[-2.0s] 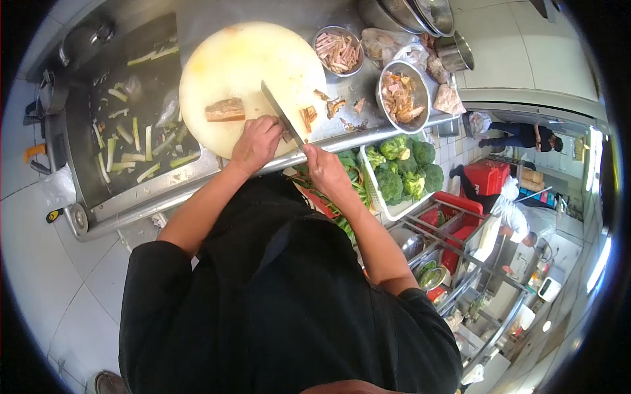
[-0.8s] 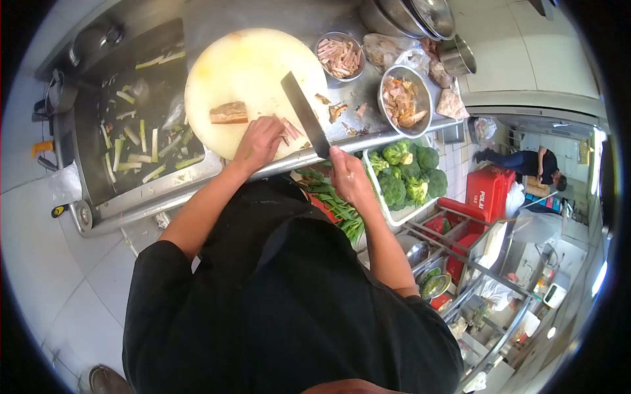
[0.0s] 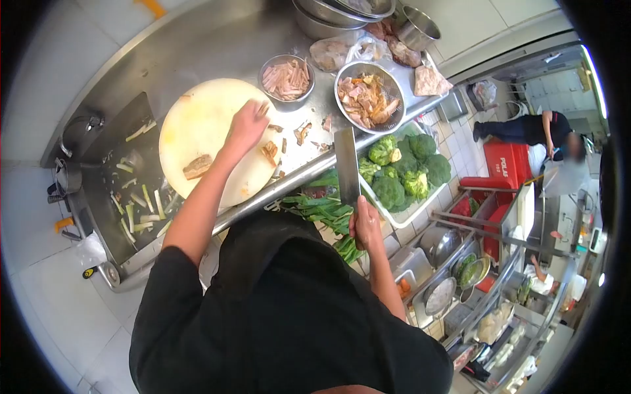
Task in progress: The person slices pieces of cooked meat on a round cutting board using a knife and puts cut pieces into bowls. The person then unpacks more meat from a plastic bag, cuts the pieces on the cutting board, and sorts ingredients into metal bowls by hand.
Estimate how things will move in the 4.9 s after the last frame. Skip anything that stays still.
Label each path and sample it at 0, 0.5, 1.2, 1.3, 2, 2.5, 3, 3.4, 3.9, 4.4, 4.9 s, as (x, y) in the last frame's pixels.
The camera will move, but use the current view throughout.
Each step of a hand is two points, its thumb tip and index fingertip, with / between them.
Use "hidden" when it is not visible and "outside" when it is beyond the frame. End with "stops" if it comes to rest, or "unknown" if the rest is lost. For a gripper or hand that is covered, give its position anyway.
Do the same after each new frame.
steel cleaver: (347, 171) (295, 165) (262, 163) (263, 160) (252, 163) (257, 142) (270, 159) (261, 167) (249, 159) (251, 170) (245, 166)
brown block of cooked meat: (197, 166) (197, 166) (244, 183) (247, 182) (244, 173) (243, 163) (235, 156) (247, 169) (247, 169) (247, 173) (245, 174)
left hand: (264, 118)/(257, 113) (207, 145)/(202, 130) (227, 180)/(244, 163) (234, 188)/(252, 172) (238, 178)/(235, 164) (244, 177)/(232, 163) (225, 160)/(231, 151) (240, 178)/(245, 167) (242, 179)/(247, 167) (243, 179)/(244, 169) (242, 178)/(242, 169)
right hand: (361, 197)/(351, 213) (319, 192)/(315, 199) (281, 183)/(282, 200) (281, 182)/(282, 200) (272, 191)/(280, 196) (278, 180)/(280, 185) (291, 178)/(296, 196) (282, 190)/(287, 196) (268, 186)/(277, 195) (270, 191)/(281, 199) (261, 191)/(274, 200)

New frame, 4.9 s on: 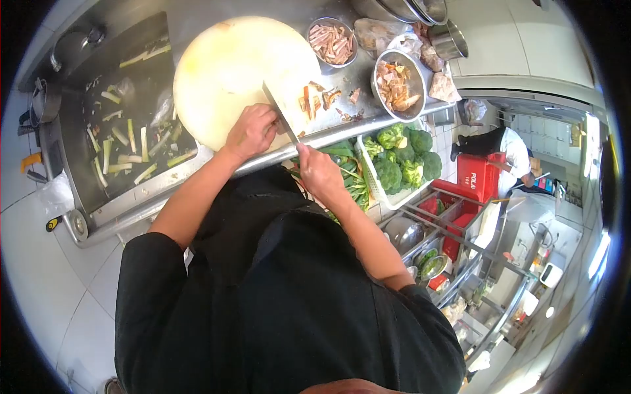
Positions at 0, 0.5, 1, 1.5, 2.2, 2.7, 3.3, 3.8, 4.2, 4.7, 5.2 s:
steel cleaver: (283, 115) (278, 109) (281, 120) (288, 117) (352, 131) (365, 136) (344, 103) (338, 121) (421, 133) (407, 149) (407, 142)
clear plastic bag of meat: (385, 36) (385, 36) (385, 36) (385, 36) (385, 36) (385, 36) (385, 36) (385, 36) (385, 36) (388, 35) (419, 39)
brown block of cooked meat: (279, 124) (277, 124) (277, 124) (287, 113) (291, 122) (337, 42) hidden hidden hidden hidden hidden
pile of browned meat trimmings: (311, 101) (311, 101) (311, 101) (311, 101) (311, 101) (311, 101) (311, 101) (317, 94) (414, 83) hidden hidden
left hand: (272, 128)/(276, 118) (272, 126)/(273, 119) (271, 125)/(272, 119) (266, 132)/(265, 127) (282, 121)/(284, 110) (326, 51)/(322, 40) (273, 125)/(243, 104) (323, 96)/(318, 80) (417, 90)/(418, 82) (404, 42)/(390, 32) (444, 28)/(434, 24)
right hand: (299, 146)/(303, 158) (297, 137)/(299, 151) (300, 150)/(300, 159) (311, 145)/(315, 144) (366, 164)/(355, 179) (375, 163)/(364, 179) (361, 123)/(352, 140) (350, 136)/(343, 154) (422, 151)/(409, 161) (402, 168)/(395, 176) (402, 162)/(394, 170)

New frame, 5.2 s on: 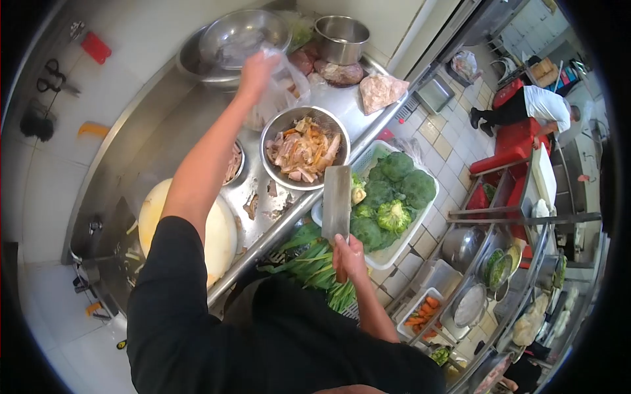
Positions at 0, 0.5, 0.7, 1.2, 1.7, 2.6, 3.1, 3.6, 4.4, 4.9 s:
steel cleaver: (336, 208) (321, 194) (309, 199) (205, 253) (184, 244) (196, 241) (178, 233) (170, 223) (188, 253) (206, 253)
clear plastic bag of meat: (274, 91) (216, 116) (156, 170) (157, 238) (160, 230) (166, 237) (144, 234) (158, 223) stops
pale chunk of cooked meat: hidden hidden hidden hidden hidden hidden hidden hidden (143, 245) (199, 263)
left hand: (276, 56)/(272, 60) (176, 54)/(185, 53) (110, 125)/(119, 123) (134, 238)/(131, 227) (154, 242)/(153, 241) (167, 270)/(154, 253) (136, 246)/(135, 244) (156, 243)/(144, 226) (136, 261)/(129, 256) (194, 285)/(185, 271)
right hand: (337, 235)/(335, 246) (322, 227)/(329, 227) (315, 222)/(325, 212) (229, 285)/(235, 275) (202, 265)/(212, 260) (214, 262)/(226, 257) (195, 253)/(209, 248) (189, 242)/(200, 238) (210, 268)/(219, 263) (223, 273)/(234, 268)

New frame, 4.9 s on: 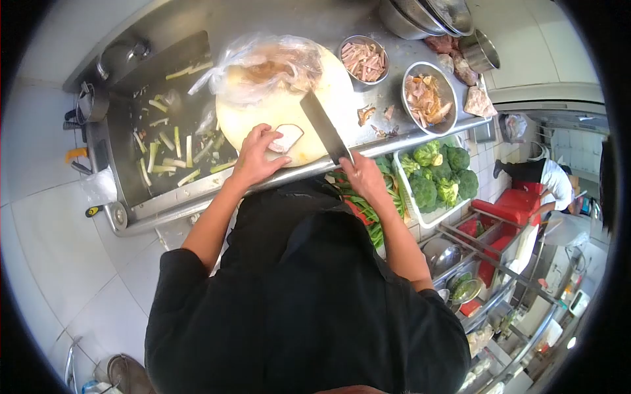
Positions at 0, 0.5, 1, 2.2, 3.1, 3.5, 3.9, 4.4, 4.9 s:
steel cleaver: (327, 130) (304, 141) (311, 144) (317, 133) (408, 175) (400, 164) (348, 141) (336, 148) (325, 134)
pale chunk of cooked meat: (286, 138) (287, 140) (285, 144) (301, 124) (301, 124) (301, 124) (306, 129) (310, 131) (308, 136)
small rounded meat offcut: hidden hidden hidden (285, 136) (393, 107) (417, 116) (440, 126) stops
left hand: (281, 158)/(281, 137) (287, 149)/(284, 136) (285, 153)/(277, 135) (287, 143)/(279, 126) (411, 118)/(407, 101) (377, 86)/(375, 70) (308, 140)/(310, 124) (313, 137)/(313, 124) (312, 143)/(310, 131)
right hand: (343, 159)/(348, 159) (325, 172)/(333, 172) (328, 167)/(334, 169) (331, 165)/(339, 162) (402, 198)/(397, 202) (397, 190)/(395, 191) (359, 173)/(362, 176) (346, 178)/(352, 182) (334, 162)/(340, 163)

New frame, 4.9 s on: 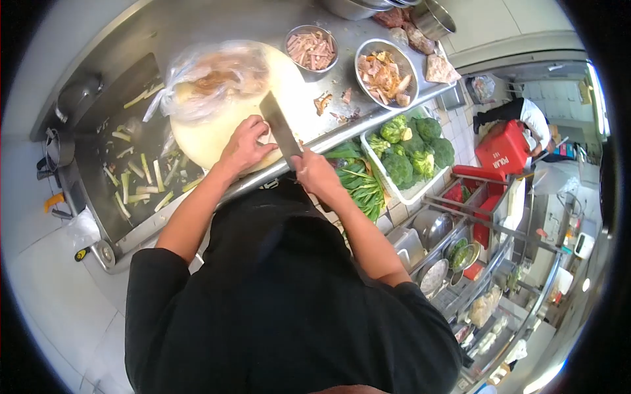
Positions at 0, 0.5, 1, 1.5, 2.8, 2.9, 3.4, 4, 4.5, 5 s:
steel cleaver: (282, 132) (280, 140) (297, 125) (361, 151) (321, 144) (305, 144) (279, 156) (272, 155) (264, 140) (294, 133)
pale chunk of cooked meat: (266, 137) (262, 139) (266, 136) (250, 140) (248, 144) (256, 145) (252, 146) (252, 153) (250, 152) (271, 141)
left hand: (270, 144)/(265, 131) (263, 144)/(263, 133) (266, 138)/(266, 129) (273, 121)/(270, 118) (252, 151)/(253, 135) (253, 150)/(255, 138) (252, 153)/(252, 146) (254, 152)/(254, 144) (253, 151)/(250, 143) (252, 148)/(250, 133)
right hand: (295, 158)/(303, 157) (300, 172)/(310, 172) (315, 157)/(324, 158) (364, 177)/(363, 180) (332, 175)/(333, 173) (316, 175)/(320, 174) (297, 189)/(307, 188) (294, 186)/(304, 187) (283, 170)/(295, 172) (307, 164)/(315, 166)

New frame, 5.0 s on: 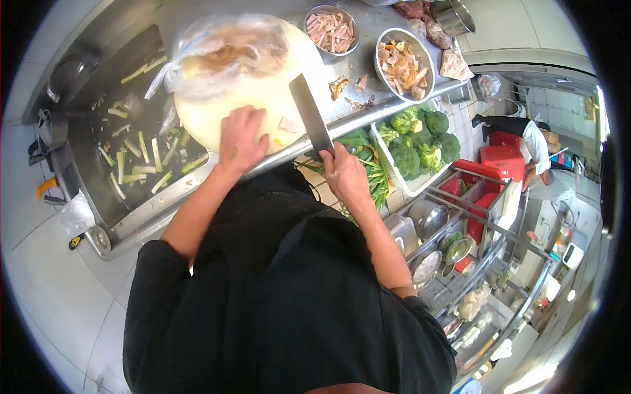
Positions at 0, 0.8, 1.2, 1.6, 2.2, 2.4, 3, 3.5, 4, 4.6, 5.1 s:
steel cleaver: (313, 118) (293, 120) (290, 122) (286, 118) (275, 132) (269, 120) (266, 131) (265, 125) (304, 145) (371, 86) (315, 107)
pale chunk of cooked meat: (288, 125) (287, 133) (285, 132) (284, 134) (284, 123) (284, 123) (284, 123) (284, 123) (290, 125) (332, 28) hidden
left hand: (266, 132)/(265, 115) (285, 132)/(284, 124) (281, 131)/(282, 125) (276, 134)/(277, 126) (258, 134)/(260, 125) (258, 134)/(260, 125) (252, 131)/(253, 126) (252, 129)/(254, 125) (296, 127)/(287, 100) (342, 35)/(345, 17) (216, 51)/(216, 48)
right hand: (324, 153)/(332, 155) (313, 155)/(321, 157) (311, 155)/(320, 158) (303, 149)/(312, 149) (295, 167)/(305, 169) (283, 156)/(293, 157) (284, 163)/(293, 166) (283, 155)/(293, 155) (310, 165)/(315, 177) (372, 108)/(368, 119) (341, 136)/(341, 133)

